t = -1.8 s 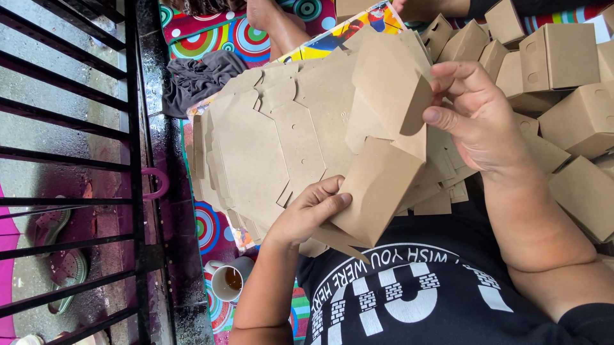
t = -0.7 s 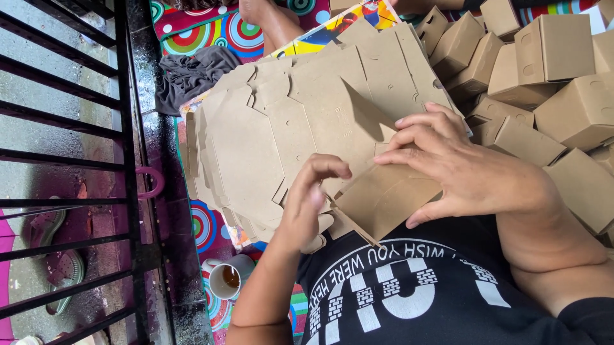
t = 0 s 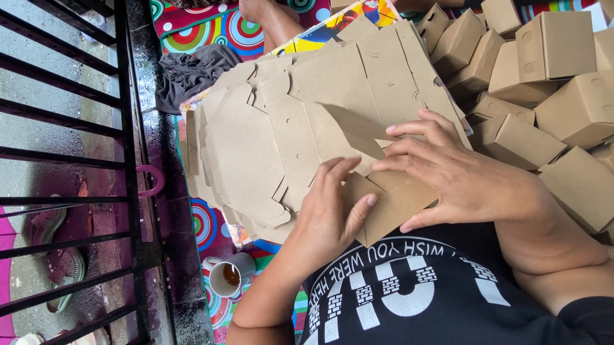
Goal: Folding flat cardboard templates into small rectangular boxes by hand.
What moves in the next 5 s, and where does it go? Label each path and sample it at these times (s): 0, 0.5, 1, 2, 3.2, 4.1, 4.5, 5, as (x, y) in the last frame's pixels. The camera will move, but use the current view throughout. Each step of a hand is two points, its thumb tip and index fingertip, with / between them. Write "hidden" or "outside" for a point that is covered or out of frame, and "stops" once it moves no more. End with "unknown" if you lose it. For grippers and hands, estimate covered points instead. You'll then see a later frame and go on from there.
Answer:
brown cardboard box: (384, 184) (377, 158) (310, 135) (318, 128) (327, 147) (337, 176) (341, 176) (349, 181)
left hand: (373, 198)/(353, 157) (298, 188)/(261, 154) (267, 185)/(315, 132) (274, 180)/(327, 139) (287, 172)/(337, 148) (382, 216)/(295, 171) (376, 208)/(296, 179) (385, 211)/(300, 184)
right hand: (403, 235)/(377, 165) (390, 207)/(389, 140) (365, 199)/(368, 166) (360, 159)/(375, 128) (357, 210)/(340, 172) (379, 164)/(367, 140) (382, 151)/(357, 152) (381, 151)/(368, 130)

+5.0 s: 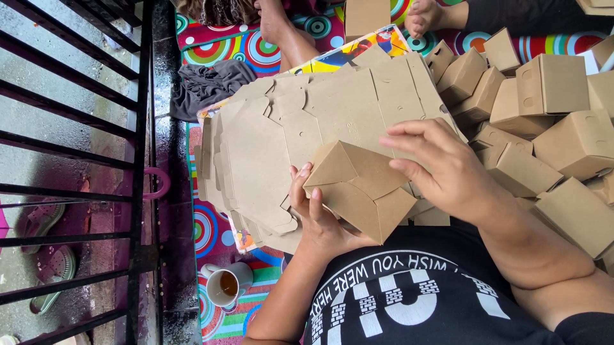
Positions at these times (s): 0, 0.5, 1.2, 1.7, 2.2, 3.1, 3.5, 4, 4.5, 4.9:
brown cardboard box: (360, 190) (352, 192) (353, 157) (353, 156) (349, 153) (347, 154) (356, 132) hidden hidden hidden
left hand: (389, 224)/(316, 187) (353, 240)/(289, 161) (362, 197)/(293, 155) (343, 204)/(290, 155) (368, 211)/(291, 166) (333, 198)/(289, 152) (344, 200)/(305, 136) (355, 198)/(338, 158) (367, 213)/(350, 166) (368, 213)/(348, 167)
right hand: (394, 164)/(384, 143) (405, 252)/(365, 166) (360, 206)/(374, 129) (365, 205)/(370, 132) (360, 205)/(368, 133) (388, 171)/(401, 100) (411, 153)/(399, 102) outside (421, 131)/(425, 123) (424, 125)/(423, 116)

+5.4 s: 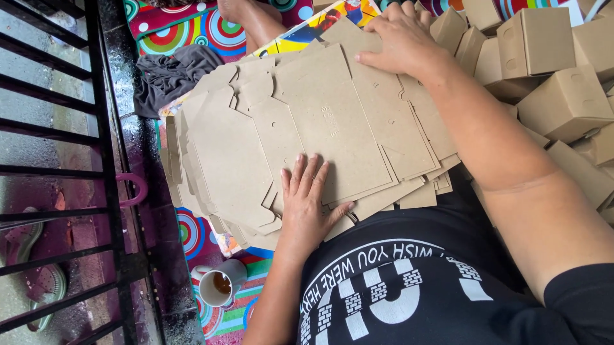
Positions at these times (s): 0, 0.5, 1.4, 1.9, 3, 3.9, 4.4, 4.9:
brown cardboard box template: (312, 129) (312, 129) (311, 131) (307, 127) (304, 118) (300, 130) (309, 141) (303, 131)
left hand: (357, 205)/(327, 161) (356, 205)/(327, 163) (357, 203)/(326, 162) (358, 205)/(321, 158) (310, 142)/(311, 146) (322, 155)/(322, 160) (289, 233)/(252, 223) (320, 160)/(288, 141)
right hand: (357, 58)/(368, 25) (359, 54)/(370, 22) (374, 39)/(378, 32) (384, 90)/(373, 54) (355, 106)/(351, 97) (355, 138)/(343, 124) (403, 105)/(401, 90) (388, 124)/(385, 112)

